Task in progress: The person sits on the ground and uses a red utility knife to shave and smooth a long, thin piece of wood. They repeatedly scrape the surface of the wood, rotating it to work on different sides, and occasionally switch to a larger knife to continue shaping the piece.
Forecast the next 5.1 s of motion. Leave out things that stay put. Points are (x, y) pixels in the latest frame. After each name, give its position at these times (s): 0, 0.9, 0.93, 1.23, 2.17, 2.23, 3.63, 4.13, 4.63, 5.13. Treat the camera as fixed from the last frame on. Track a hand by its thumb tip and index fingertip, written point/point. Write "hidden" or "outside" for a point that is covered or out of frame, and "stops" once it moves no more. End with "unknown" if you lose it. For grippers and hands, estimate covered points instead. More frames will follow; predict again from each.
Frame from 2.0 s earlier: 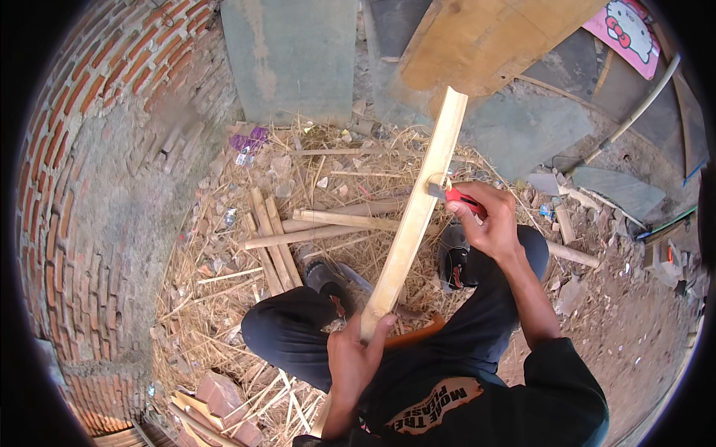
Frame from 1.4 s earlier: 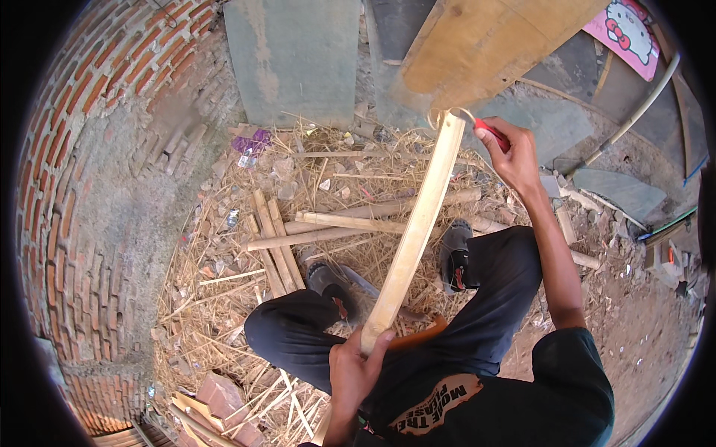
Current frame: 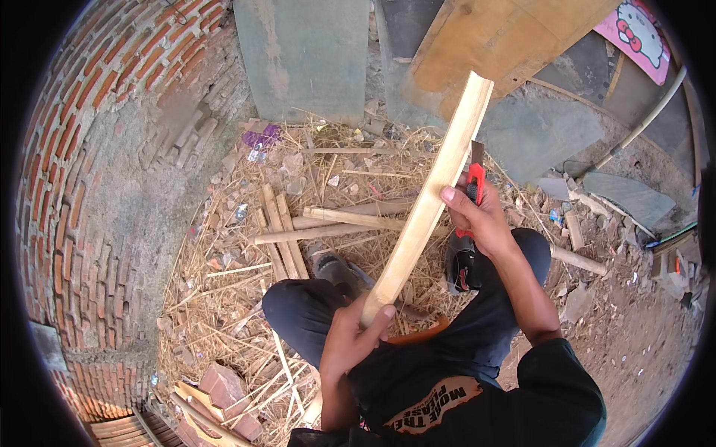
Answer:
long split bamboo strip: (408, 248) (389, 231) (389, 230) (404, 230) (408, 232) (409, 232) (413, 296) (383, 244) (410, 236) (407, 241)
red utility knife: (475, 184) (443, 255) (435, 265) (410, 282) (412, 277) (413, 274) (514, 120) (482, 186) (409, 288) (419, 269)
left hand: (392, 309)/(392, 301) (365, 292)/(384, 302) (366, 292)/(385, 301) (383, 288)/(392, 298) (393, 292)/(392, 293) (392, 292)/(392, 294) (379, 343)/(376, 354) (393, 306)/(361, 302) (416, 294)/(380, 294) (399, 288)/(379, 296)
right hand: (443, 189)/(445, 196) (429, 271)/(430, 249) (422, 280)/(425, 257) (407, 295)/(408, 270) (410, 286)/(411, 266) (412, 285)/(413, 264) (506, 123)/(510, 126) (474, 195)/(478, 188) (408, 299)/(408, 276) (413, 280)/(415, 259)

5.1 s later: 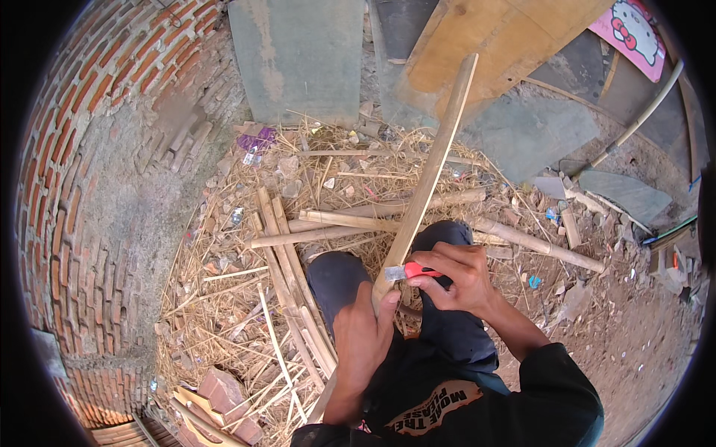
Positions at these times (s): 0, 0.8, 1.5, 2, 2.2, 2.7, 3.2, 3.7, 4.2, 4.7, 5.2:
long split bamboo strip: (404, 242) (406, 264) (379, 265) (405, 233) (399, 231) (405, 233) (405, 257) (410, 290) (214, 246) (170, 322) (324, 266)
red utility knife: (416, 270) (469, 185) (474, 183) (404, 288) (399, 286) (407, 275) (445, 214) (511, 125) (517, 195) (521, 205) (500, 228)
left hand: (397, 290)/(376, 298) (393, 314)/(376, 322) (366, 312)/(367, 323) (392, 291)/(390, 293) (387, 289)/(388, 295) (386, 289)/(388, 298) (388, 311)/(389, 318) (378, 342)/(378, 358) (218, 312)/(253, 319) (127, 432)/(119, 372) (158, 313)/(173, 303)
right hand: (411, 281)/(413, 261) (458, 190)/(462, 177) (464, 190)/(469, 183) (398, 299)/(401, 275) (397, 298)/(399, 274) (402, 283)/(406, 263) (438, 219)/(443, 206) (504, 129)/(507, 134) (511, 198)/(516, 197) (513, 203)/(509, 201) (510, 208)/(478, 193)

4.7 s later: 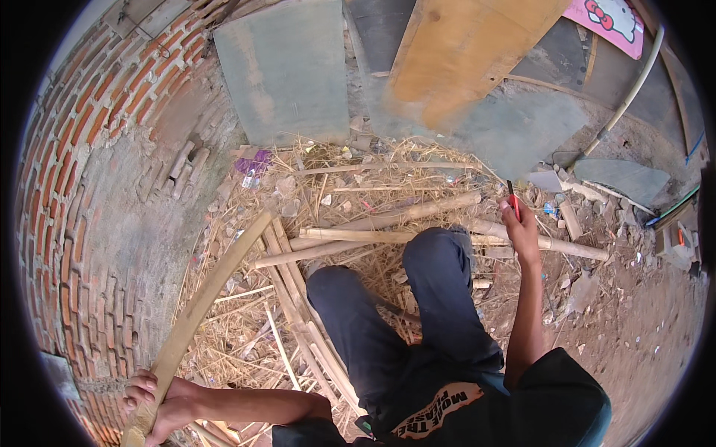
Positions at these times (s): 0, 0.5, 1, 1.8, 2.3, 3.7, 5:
long split bamboo strip: (181, 335) (318, 276) (354, 256) (404, 254) (422, 250) (252, 268) (236, 226)
red utility knife: (514, 205) (487, 232) (515, 227) (543, 211) (546, 208) hidden (414, 307)
left hand: (139, 437)/(133, 382) (169, 327)/(182, 316) (218, 300)/(242, 246) (304, 343)/(268, 312) (293, 313)/(280, 299) (231, 347)/(218, 351) (208, 226)/(204, 213)
right hand: (505, 204)/(502, 202) (497, 208)/(466, 197) (527, 198)/(506, 193) (557, 185)/(543, 178) (559, 179)/(543, 173) (426, 289)/(432, 279) (436, 304)/(435, 268)

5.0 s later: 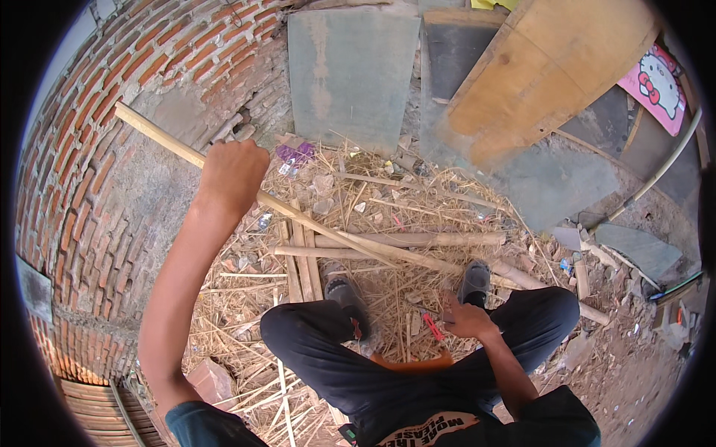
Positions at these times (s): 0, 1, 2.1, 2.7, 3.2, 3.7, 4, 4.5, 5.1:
long split bamboo strip: (280, 208) (370, 176) (362, 177) (370, 178) (373, 177) (376, 176) (371, 177) (368, 180) (368, 182)
large machete with grey handle: hidden (420, 212) (410, 158) (423, 211) (404, 221) (397, 204) (397, 218) (406, 215) (410, 194)
left hand: (250, 200)/(250, 186) (374, 187)/(369, 191) (342, 109)/(285, 66) (338, 61)/(359, 98) (335, 70)/(364, 108) (332, 70)/(362, 108) (327, 75)/(361, 111) (319, 80)/(356, 117) (312, 82)/(352, 120)
right hand: (444, 329)/(450, 295) (418, 257)/(410, 262) (379, 209)/(395, 198) (419, 265)/(416, 260) (408, 264)/(404, 276) (389, 258)/(393, 274) (392, 264)/(393, 270) (401, 258)/(401, 266) (396, 251)/(399, 262)

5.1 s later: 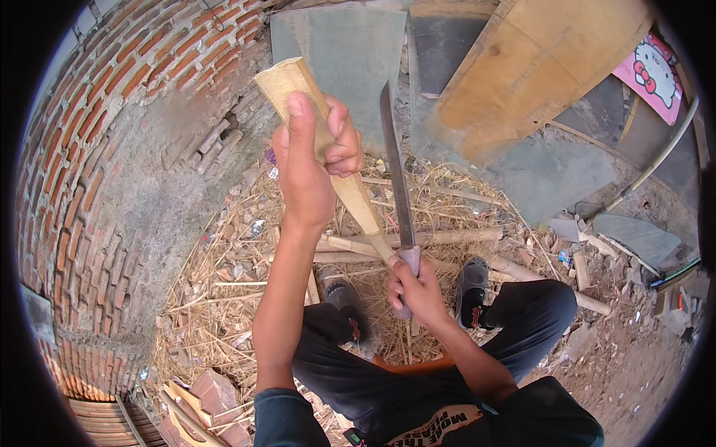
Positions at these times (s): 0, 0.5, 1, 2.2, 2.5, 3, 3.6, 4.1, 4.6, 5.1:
long split bamboo strip: (354, 198) (342, 201) (340, 203) (346, 207) (339, 205) (339, 204) (231, 231) (208, 236) (190, 252) (176, 253)
large machete with grey handle: (402, 201) (378, 221) (376, 215) (378, 224) (377, 228) (389, 253) (392, 270) (376, 255) (374, 253) (422, 250)
left hand: (285, 90)/(334, 129) (262, 98)/(309, 131) (265, 98)/(313, 134) (262, 103)/(311, 137) (257, 102)/(305, 135) (250, 95)/(297, 127) (56, 171)/(85, 180) (35, 182)/(50, 199) unknown
right hand: (390, 259)/(393, 270) (384, 264)/(388, 271) (375, 265)/(380, 273) (378, 266)/(381, 270) (382, 275)/(385, 279) (395, 295)/(398, 303) (394, 296)/(401, 297) (395, 296)/(401, 292) (396, 293)/(402, 291) (423, 280)/(425, 289)

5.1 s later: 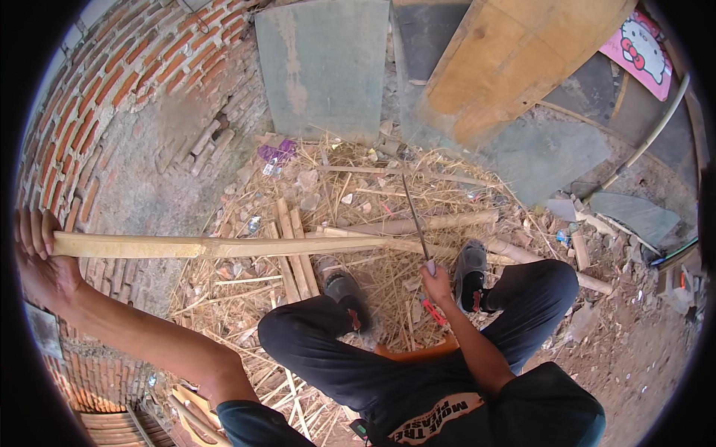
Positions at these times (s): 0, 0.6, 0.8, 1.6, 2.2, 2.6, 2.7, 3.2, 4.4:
long split bamboo strip: (173, 247) (300, 191) (311, 187) (317, 188) (307, 181) (300, 181) (301, 182) (288, 184) (292, 186)
large machete with grey handle: (421, 235) (382, 211) (364, 212) (367, 207) (369, 200) (357, 201) (370, 183) (374, 185) (399, 165)
right hand: (423, 265)/(426, 274) (401, 247)/(383, 274) (387, 244)/(370, 274) (390, 243)/(376, 274) (391, 229)/(377, 258) (379, 225)/(371, 258) (391, 219)/(378, 254) (396, 221)/(380, 253) (404, 211)/(389, 243)

